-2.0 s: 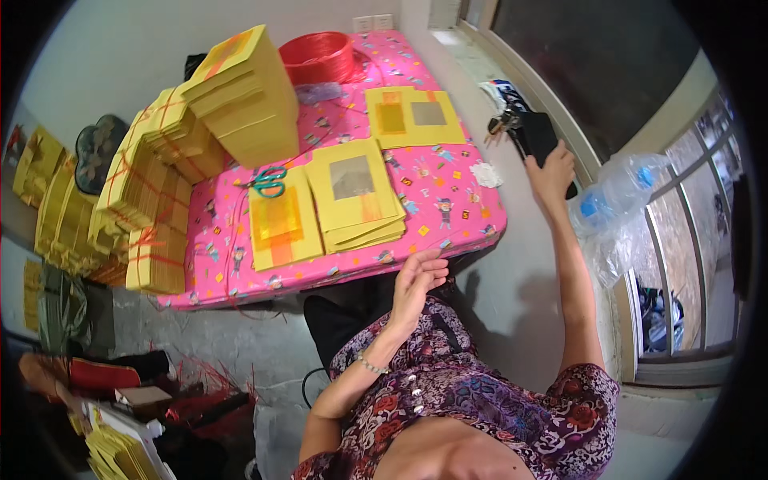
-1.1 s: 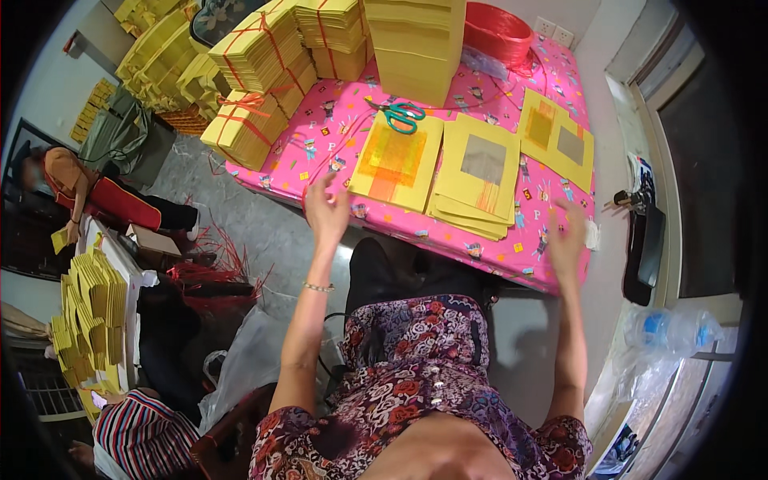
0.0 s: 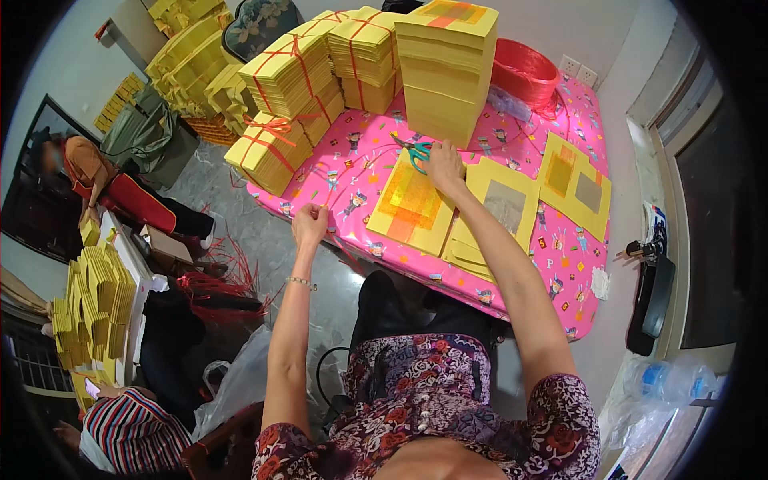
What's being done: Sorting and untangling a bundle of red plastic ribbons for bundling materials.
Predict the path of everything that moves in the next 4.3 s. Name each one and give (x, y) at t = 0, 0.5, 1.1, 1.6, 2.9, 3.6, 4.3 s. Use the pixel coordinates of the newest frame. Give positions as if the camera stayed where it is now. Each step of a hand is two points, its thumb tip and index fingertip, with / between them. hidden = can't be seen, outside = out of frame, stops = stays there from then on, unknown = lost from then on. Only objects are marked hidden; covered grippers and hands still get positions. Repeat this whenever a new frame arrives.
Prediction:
teal-handled scissors: (415, 151) (412, 163) (420, 169) stops
red plastic ribbon: (330, 198) (319, 199) (323, 215) (379, 253) (438, 302) (407, 285) (384, 366)
left hand: (325, 207)/(319, 213) (318, 197)/(314, 204) (297, 153)/(303, 154) (237, 166)/(247, 157) (233, 231)/(242, 226) (231, 160)/(243, 150) (97, 315)/(109, 342)
right hand: (423, 161)/(437, 149) (422, 174)/(432, 159) (331, 247)/(331, 235) (477, 292)/(470, 289) (554, 323)/(558, 317) (588, 337)/(586, 334) (580, 331)/(578, 329)

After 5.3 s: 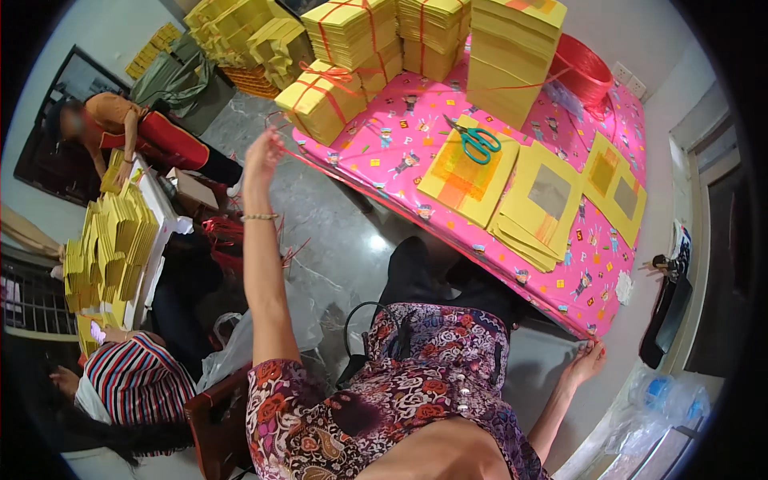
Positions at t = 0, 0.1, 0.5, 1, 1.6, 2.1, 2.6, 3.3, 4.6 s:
red plastic ribbon: (426, 230) (433, 228) (399, 245) (422, 230) (453, 247) (465, 258) (440, 238) (436, 235) (366, 177)
left hand: (269, 131)/(274, 130) (252, 115)/(261, 110) (205, 131)/(217, 124) (272, 146)/(278, 143) (282, 134)/(281, 134) (280, 129)/(280, 130) (287, 131)/(290, 133) (271, 131)/(274, 134) (287, 152)/(291, 154)
right hand: (602, 343)/(599, 340) (603, 348)/(599, 345) (599, 341)/(596, 339) (601, 335)/(598, 336) (589, 338)/(587, 336) (591, 341)/(590, 340) (596, 346)/(594, 345) (596, 345)/(594, 346) (432, 207)/(432, 204)

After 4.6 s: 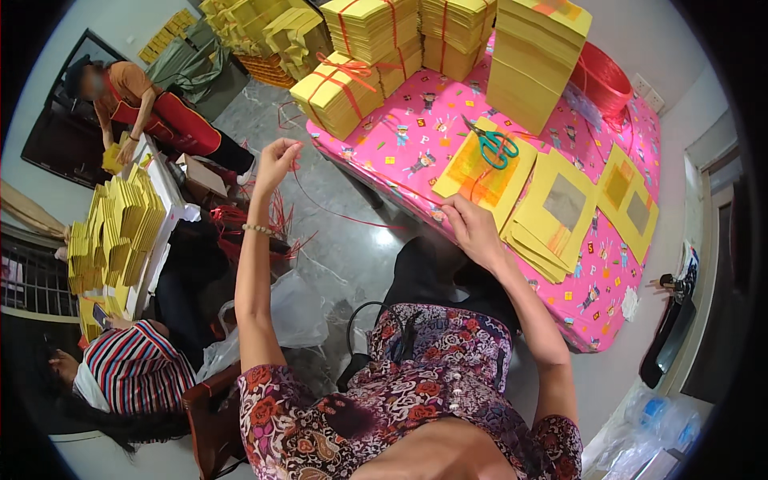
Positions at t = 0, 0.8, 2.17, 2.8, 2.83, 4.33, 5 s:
red plastic ribbon: (378, 176) (377, 181) (500, 193) (398, 220) (395, 220) (461, 210) (506, 230)
left hand: (298, 146)/(301, 148) (305, 146)/(300, 138) (500, 196)/(499, 199) (177, 173)/(177, 178) (182, 180)/(182, 183) (392, 215)/(396, 194) (501, 243)/(501, 232)
right hand: (444, 211)/(445, 207) (417, 201)/(419, 198) (510, 203)/(490, 181) (531, 258)/(532, 259) (542, 256)/(542, 259) (516, 229)/(520, 231) (527, 230)/(532, 230)

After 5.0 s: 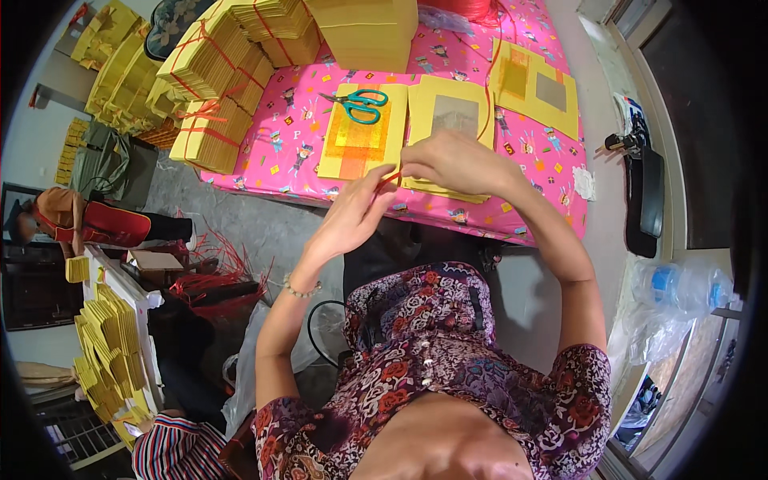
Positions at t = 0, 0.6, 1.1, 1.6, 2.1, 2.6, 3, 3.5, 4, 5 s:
red plastic ribbon: (391, 179) (412, 133) (438, 129) (390, 115) (319, 183) (353, 214) (367, 212) (374, 192) (361, 187) (385, 212)
left hand: (392, 194)/(391, 183) (398, 161)/(402, 165) (436, 152)/(438, 140) (396, 120)/(411, 122) (176, 185)/(175, 183) (201, 266)/(202, 265) (254, 249)/(252, 244) (336, 203)/(345, 208) (275, 229)/(274, 223) (339, 246)/(343, 253)
right hand: (410, 169)/(420, 165) (432, 114)/(437, 113) (450, 96)/(436, 95) (435, 107)/(402, 105) (432, 174)/(441, 187) (465, 154)/(481, 167) (427, 173)/(448, 177) (410, 183)/(432, 187) (428, 154)/(442, 155) (433, 185)/(452, 173)

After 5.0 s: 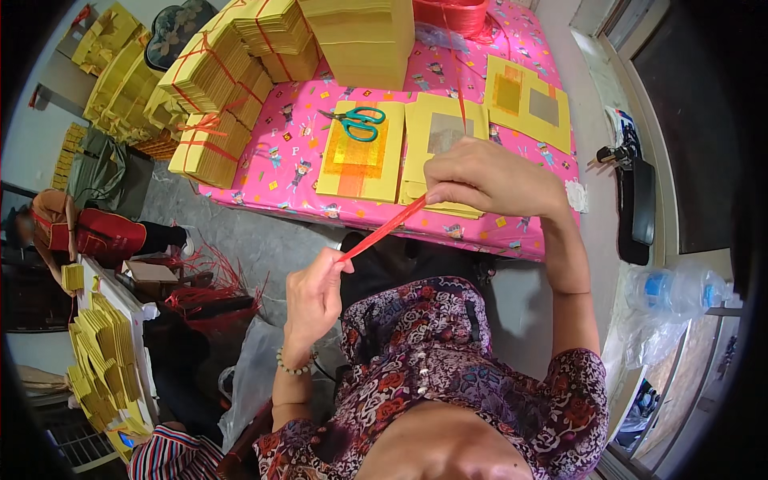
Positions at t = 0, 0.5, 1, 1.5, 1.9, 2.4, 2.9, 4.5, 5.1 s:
red plastic ribbon: (384, 229) (392, 237) (400, 199) (403, 166) (412, 145) (389, 151) (323, 256) (383, 222) (387, 207)
left hand: (340, 262)/(343, 268) (381, 254)/(384, 226) (381, 222)/(380, 225) (396, 182)/(398, 187) (413, 160)/(420, 158) (391, 161)/(397, 161) (148, 258)/(164, 268) (379, 244)/(367, 211) (337, 247)/(332, 241)
right hand: (431, 203)/(449, 191) (419, 237)/(427, 225) (422, 184)/(430, 180) (426, 159)/(433, 151) (420, 150)/(415, 149) (415, 161)/(386, 148) (449, 245)/(458, 257) (403, 217)/(411, 215) (451, 189)/(460, 189)

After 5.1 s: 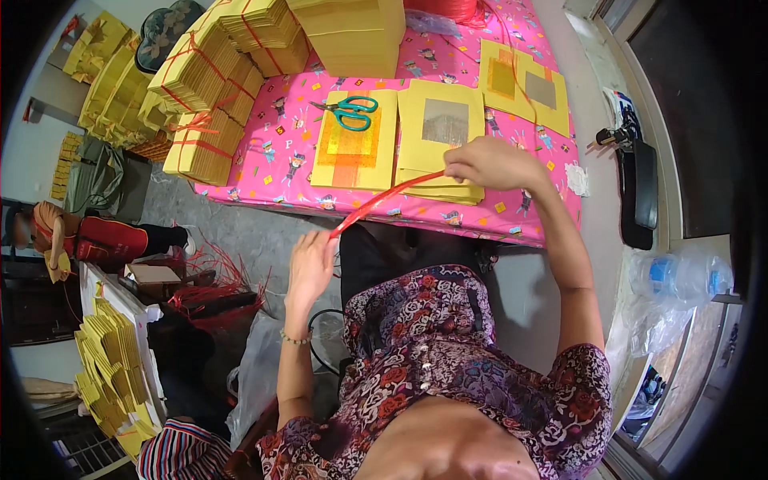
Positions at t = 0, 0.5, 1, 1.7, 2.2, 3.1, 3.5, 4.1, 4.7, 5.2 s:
red plastic ribbon: (384, 196) (402, 186) (402, 155) (356, 190) (351, 226) (362, 211) (344, 206) (382, 199) (401, 198) (391, 165)
left hand: (335, 239)/(329, 233) (393, 200)/(394, 197) (402, 177)/(405, 168) (318, 162)/(336, 155) (182, 256)/(185, 253) (285, 246)/(290, 262) (274, 247)/(268, 242) (316, 237)/(320, 245) (409, 214)/(405, 185) (385, 188)/(394, 189)
right hand: (449, 175)/(459, 175) (422, 182)/(427, 179) (411, 144)/(402, 150) (370, 227)/(362, 211) (477, 200)/(488, 216) (450, 179)/(465, 190) (429, 189)/(441, 195) (455, 166)/(462, 172) (407, 209)/(413, 204) (435, 156)/(438, 154)

